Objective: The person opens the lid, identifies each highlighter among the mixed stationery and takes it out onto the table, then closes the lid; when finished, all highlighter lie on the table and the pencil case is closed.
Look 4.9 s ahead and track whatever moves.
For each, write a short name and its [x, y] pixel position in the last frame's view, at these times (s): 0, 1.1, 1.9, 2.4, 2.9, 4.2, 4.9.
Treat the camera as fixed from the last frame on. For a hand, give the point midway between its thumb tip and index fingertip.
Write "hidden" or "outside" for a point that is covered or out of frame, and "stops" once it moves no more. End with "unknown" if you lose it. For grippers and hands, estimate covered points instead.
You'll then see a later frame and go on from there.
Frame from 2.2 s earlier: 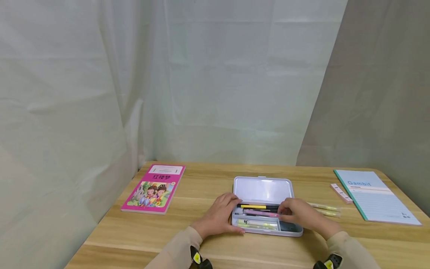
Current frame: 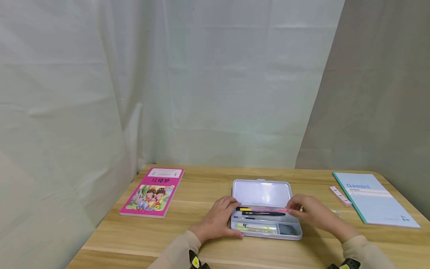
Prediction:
pink highlighter: [270, 209] [289, 209] [306, 213] [314, 216] [320, 218] stops
right hand: [281, 213] [301, 213] [316, 217] [326, 221] [334, 224] [331, 227] [330, 227]

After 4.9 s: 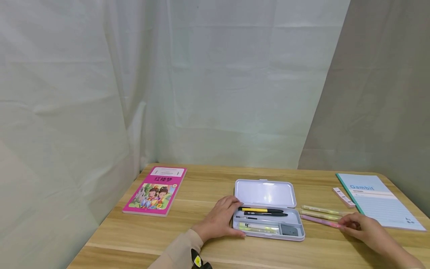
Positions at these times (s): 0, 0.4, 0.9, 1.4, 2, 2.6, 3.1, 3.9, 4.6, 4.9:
right hand: [333, 229] [335, 228] [338, 221] [328, 214] [306, 211] [284, 219] [271, 226] [264, 232] stops

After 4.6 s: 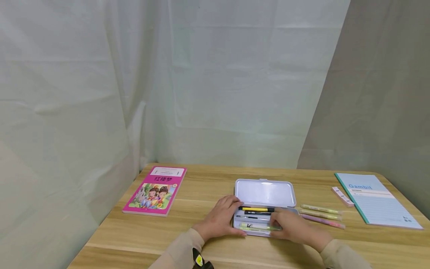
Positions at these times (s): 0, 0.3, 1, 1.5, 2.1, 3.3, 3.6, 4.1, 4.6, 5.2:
white and yellow highlighter with black mark: [259, 226] [259, 226] [259, 225] [263, 226] [273, 221] [300, 218] [307, 221] [316, 223] [322, 224] [321, 224]
right hand: [264, 234] [264, 233] [265, 231] [269, 227] [278, 224] [310, 223] [316, 227] [326, 228] [333, 230] [331, 230]

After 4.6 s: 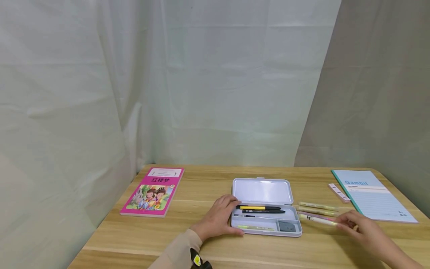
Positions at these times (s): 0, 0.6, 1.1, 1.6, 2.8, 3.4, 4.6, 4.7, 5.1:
right hand: [330, 226] [328, 226] [330, 229] [330, 230] [329, 228] [322, 212] [272, 218] [270, 220] [264, 226]

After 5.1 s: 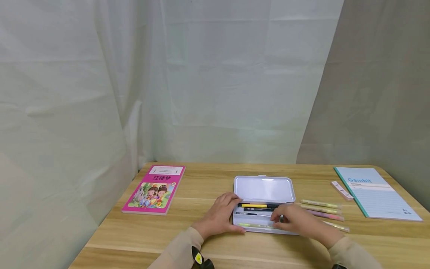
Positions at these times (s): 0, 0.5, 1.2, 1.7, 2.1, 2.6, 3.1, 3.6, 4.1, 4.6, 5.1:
pale yellow highlighter: [258, 226] [258, 226] [259, 226] [259, 226] [261, 226] [266, 222] [279, 216] [295, 214] [312, 219] [324, 225] [326, 228]
right hand: [266, 225] [264, 228] [264, 231] [266, 230] [266, 230] [271, 223] [286, 219] [303, 219] [320, 226] [335, 233] [337, 237]

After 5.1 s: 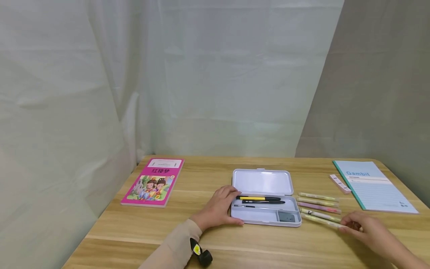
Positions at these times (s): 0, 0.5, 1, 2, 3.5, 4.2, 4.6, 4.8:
right hand: [333, 230] [333, 231] [334, 231] [319, 206] [285, 189] [286, 187] [287, 185] [288, 181]

